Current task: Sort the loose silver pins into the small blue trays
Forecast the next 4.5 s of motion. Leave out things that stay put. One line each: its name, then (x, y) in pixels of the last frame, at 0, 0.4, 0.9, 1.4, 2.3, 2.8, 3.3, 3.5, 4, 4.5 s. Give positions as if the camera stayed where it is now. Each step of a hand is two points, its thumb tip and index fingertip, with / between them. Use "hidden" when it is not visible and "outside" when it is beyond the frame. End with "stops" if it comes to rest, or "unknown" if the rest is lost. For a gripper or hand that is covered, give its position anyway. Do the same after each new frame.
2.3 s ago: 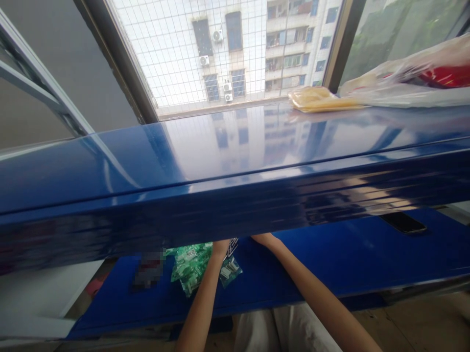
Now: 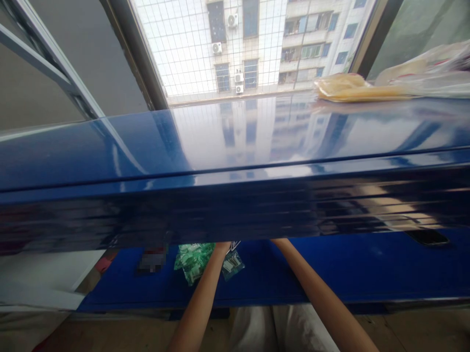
left hand: (234, 221)/(232, 215) (240, 232)/(240, 230) (235, 228)/(235, 227) (241, 229)/(240, 226) (241, 225)/(240, 224) (242, 226)/(244, 228) (241, 227)/(242, 226) (237, 222)/(239, 222) (226, 216)/(230, 222) (232, 217)/(234, 221)
right hand: (248, 213)/(246, 208) (254, 211)/(252, 206) (258, 205)/(259, 202) (259, 205)/(259, 201) (257, 210)/(255, 206) (260, 211)/(261, 220) unknown

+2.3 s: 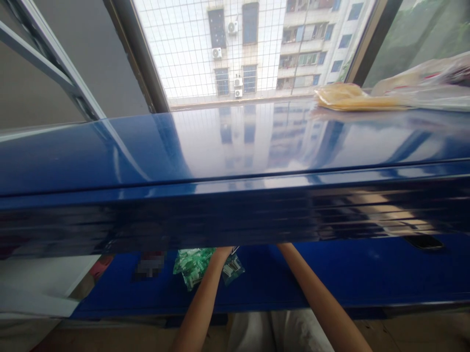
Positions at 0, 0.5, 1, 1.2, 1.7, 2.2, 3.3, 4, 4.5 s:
left hand: (240, 229)/(239, 227) (241, 229)/(243, 231) (240, 230)/(241, 230) (236, 225)/(238, 225) (226, 219)/(229, 225) (231, 220)/(233, 224) (229, 224)/(230, 219) stops
right hand: (256, 213)/(254, 209) (259, 214)/(260, 223) unknown

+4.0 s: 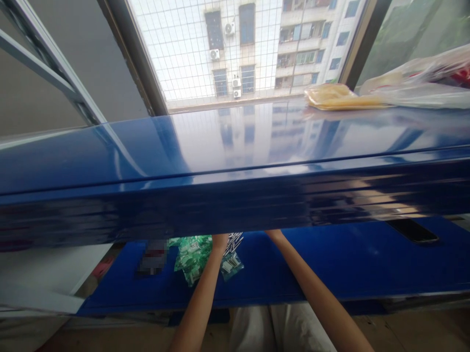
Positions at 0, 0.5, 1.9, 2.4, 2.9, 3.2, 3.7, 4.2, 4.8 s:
left hand: (227, 219)/(230, 221) (229, 221)/(231, 221) (228, 218)/(232, 219) (231, 219)/(233, 215) (232, 220)/(233, 218) (233, 218)/(233, 212) (231, 219)/(230, 212) (237, 223)/(240, 222) (241, 225)/(243, 227)
right hand: (252, 215)/(251, 217) (252, 211)/(248, 214) (243, 221)/(243, 219) (245, 221)/(244, 219) (247, 216)/(245, 215) (250, 217)/(248, 221) (250, 211)/(248, 214) (239, 228)/(236, 222) (247, 223)/(244, 222)

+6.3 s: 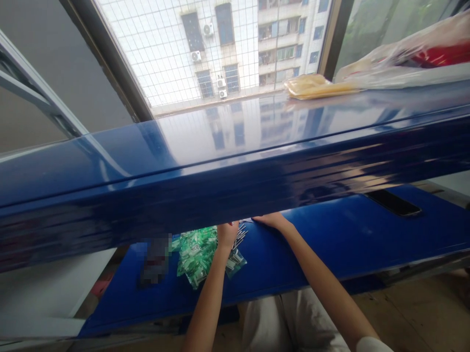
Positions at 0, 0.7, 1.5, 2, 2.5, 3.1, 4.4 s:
left hand: (238, 216)/(237, 211) (229, 213)/(229, 211) (232, 213)/(232, 209) (240, 217)/(237, 214) (235, 215)/(234, 210) (227, 218)/(231, 220) (240, 219)/(242, 225)
right hand: (254, 218)/(253, 217) (253, 223)/(250, 221) (243, 216)/(238, 212) (242, 211)/(240, 212) (244, 209)/(243, 210) (249, 204)/(244, 202) (249, 218)/(244, 215)

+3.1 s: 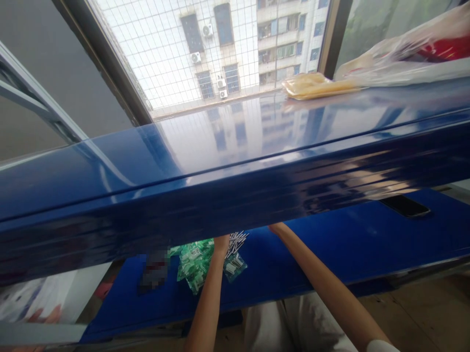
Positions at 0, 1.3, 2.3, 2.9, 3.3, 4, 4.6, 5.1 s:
left hand: (228, 219)/(232, 221) (241, 220)/(243, 226) (245, 229)/(249, 227) (236, 216)/(241, 214) (264, 229)/(257, 215) (267, 223)/(259, 212) (234, 216)/(229, 212) (238, 206)/(237, 204)
right hand: (249, 205)/(245, 203) (250, 219)/(245, 216) (261, 219)/(258, 214) (262, 226)/(261, 214) (269, 221)/(272, 205) (268, 219)/(264, 205) (255, 226)/(250, 210) (250, 212)/(249, 215)

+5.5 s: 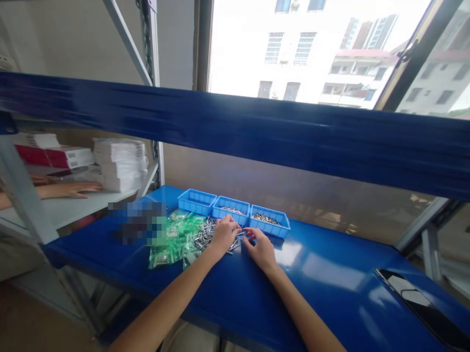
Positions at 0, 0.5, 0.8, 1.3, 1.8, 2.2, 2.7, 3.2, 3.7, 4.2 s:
silver pin: (239, 230) (238, 225) (234, 217) hidden hidden hidden hidden hidden hidden hidden
silver pin: hidden (241, 244) (238, 240) (244, 228) (255, 228) (255, 218) hidden hidden hidden hidden
silver pin: hidden hidden hidden (247, 250) (247, 250) (248, 250) (249, 240) (246, 225) (242, 219) (237, 217)
silver pin: hidden hidden hidden hidden hidden hidden hidden hidden (252, 225) (242, 232)
left hand: (240, 228)/(241, 230) (237, 220)/(237, 221) (235, 216)/(237, 217) (246, 221)/(244, 221) (255, 237)/(253, 239) (258, 255)/(255, 253) (254, 247)/(251, 245) (248, 224)/(248, 227) (247, 224)/(247, 219) (241, 218)/(240, 217)
right hand: (246, 238)/(243, 231) (244, 242)/(242, 234) (236, 247)/(234, 239) (244, 232)/(243, 226) (256, 225)/(253, 224) (256, 218)/(254, 216) (250, 225)/(248, 221) (249, 226)/(247, 225) (255, 223)/(252, 224) (245, 233)/(243, 235)

